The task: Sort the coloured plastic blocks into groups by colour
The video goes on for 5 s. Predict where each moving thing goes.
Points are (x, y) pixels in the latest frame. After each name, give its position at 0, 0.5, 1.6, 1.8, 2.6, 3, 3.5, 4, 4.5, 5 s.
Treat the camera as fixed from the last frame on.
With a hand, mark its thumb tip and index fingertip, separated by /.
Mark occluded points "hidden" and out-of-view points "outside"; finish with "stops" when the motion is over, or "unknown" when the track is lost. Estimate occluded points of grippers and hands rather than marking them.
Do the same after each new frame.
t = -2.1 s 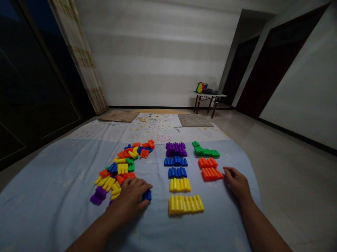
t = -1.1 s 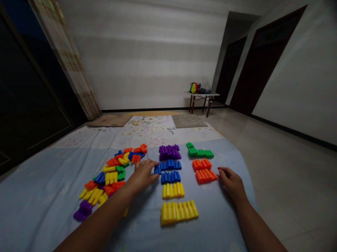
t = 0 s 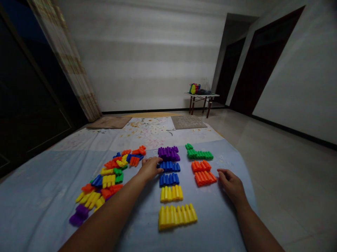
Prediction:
purple plastic block: hidden hidden (131, 192) (142, 191) (150, 182) (152, 179) (160, 182) (182, 154) (176, 147) (173, 152)
yellow plastic block: hidden hidden hidden hidden (141, 186) (129, 183) (131, 184) (135, 190) stops
left hand: (162, 170)/(163, 161) (154, 162)/(153, 158) (129, 199)/(135, 186) (136, 196)/(145, 183) (142, 193)/(143, 180) (131, 189)/(131, 179) (132, 190)/(134, 181) (135, 195)/(138, 186) stops
right hand: (220, 173)/(217, 171) (220, 173)/(218, 172) (220, 175)/(218, 172) (220, 175)/(218, 172) (169, 182)/(167, 174) (148, 186)/(149, 176) (157, 190)/(158, 180) (180, 158)/(182, 152) (174, 147)/(177, 146) (168, 154)/(172, 150)

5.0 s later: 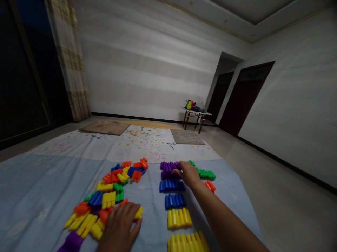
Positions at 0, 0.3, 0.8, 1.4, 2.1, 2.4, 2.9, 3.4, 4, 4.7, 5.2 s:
yellow plastic block: (138, 213) (138, 212) (139, 212) (138, 211) (140, 211) (140, 211) (167, 213) (187, 234) (190, 244) stops
left hand: (138, 219)/(141, 208) (139, 218)/(141, 208) (138, 218)/(140, 207) (139, 217)/(141, 207) (143, 218)/(139, 203) (142, 216)/(139, 209) (165, 222)/(166, 204) outside/(193, 229) (173, 225)/(167, 212) (131, 248)/(132, 240) unknown
right hand: (174, 170)/(177, 166) (172, 171)/(176, 168) (176, 172)/(174, 169) (202, 182)/(199, 179) (225, 184)/(221, 182) (221, 185)/(217, 183) (226, 185)/(221, 182) (226, 185)/(221, 182) (225, 185)/(220, 183) (228, 203)/(221, 199) (226, 202)/(221, 197)

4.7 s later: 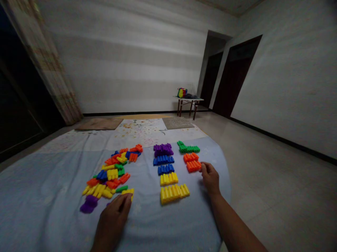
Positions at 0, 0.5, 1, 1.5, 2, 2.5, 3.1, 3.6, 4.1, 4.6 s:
yellow three-prong block: (112, 174) (112, 174) (112, 174) (112, 174) (120, 175) (142, 184) (141, 181) (158, 182) (180, 185) (183, 188)

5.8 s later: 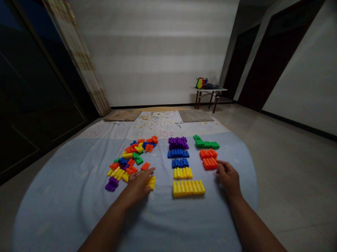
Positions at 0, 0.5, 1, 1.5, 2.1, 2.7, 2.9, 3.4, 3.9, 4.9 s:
yellow three-prong block: (151, 183) (156, 182) (165, 181) (179, 184) (178, 182) (178, 182) (178, 182) (177, 180) (178, 184) (179, 184)
left hand: (148, 186)/(154, 169) (155, 187)/(155, 171) (164, 189)/(163, 179) (176, 193)/(177, 179) (154, 176)/(153, 168) (149, 169)/(148, 165) (163, 176)/(162, 168) (176, 186)/(174, 174) (176, 193)/(175, 180) (181, 193)/(178, 180)

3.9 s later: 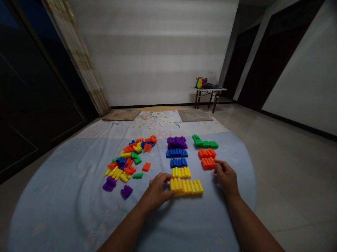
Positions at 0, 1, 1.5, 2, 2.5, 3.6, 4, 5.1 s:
blue three-prong block: (121, 161) (121, 161) (121, 161) (121, 161) (121, 161) (121, 161) (121, 161) (151, 168)
left hand: (174, 193)/(174, 180) (178, 193)/(176, 180) (178, 195)/(176, 180) (179, 196)/(177, 180) (178, 196)/(178, 179) (177, 202)/(176, 181) (144, 165)/(143, 158) (130, 155)/(130, 151)
right hand: (216, 163)/(214, 161) (216, 163)/(214, 161) (216, 163)/(214, 161) (213, 166)/(210, 164) (202, 177)/(200, 180) (204, 172)/(203, 173) (205, 170)/(204, 171) (205, 169)/(203, 171)

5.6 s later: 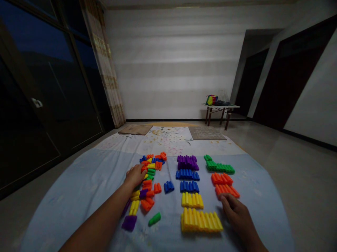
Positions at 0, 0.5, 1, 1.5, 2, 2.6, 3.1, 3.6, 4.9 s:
orange plastic block: (144, 165) (145, 179) (149, 172) (171, 205) (171, 206) (171, 202) (235, 173) hidden (231, 182)
left hand: (146, 171)/(146, 166) (139, 177)/(140, 172) (152, 173)/(149, 167) (172, 200)/(170, 192) (149, 194)/(150, 191) (145, 200)/(147, 195) (147, 200)/(147, 195) (146, 200)/(147, 195) (144, 198)/(146, 195)
right hand: (221, 197)/(218, 200) (221, 196)/(218, 198) (222, 194)/(219, 198) (233, 191)/(228, 194) (196, 192)/(194, 188) (170, 208)/(166, 193) (234, 176)/(228, 167) unknown

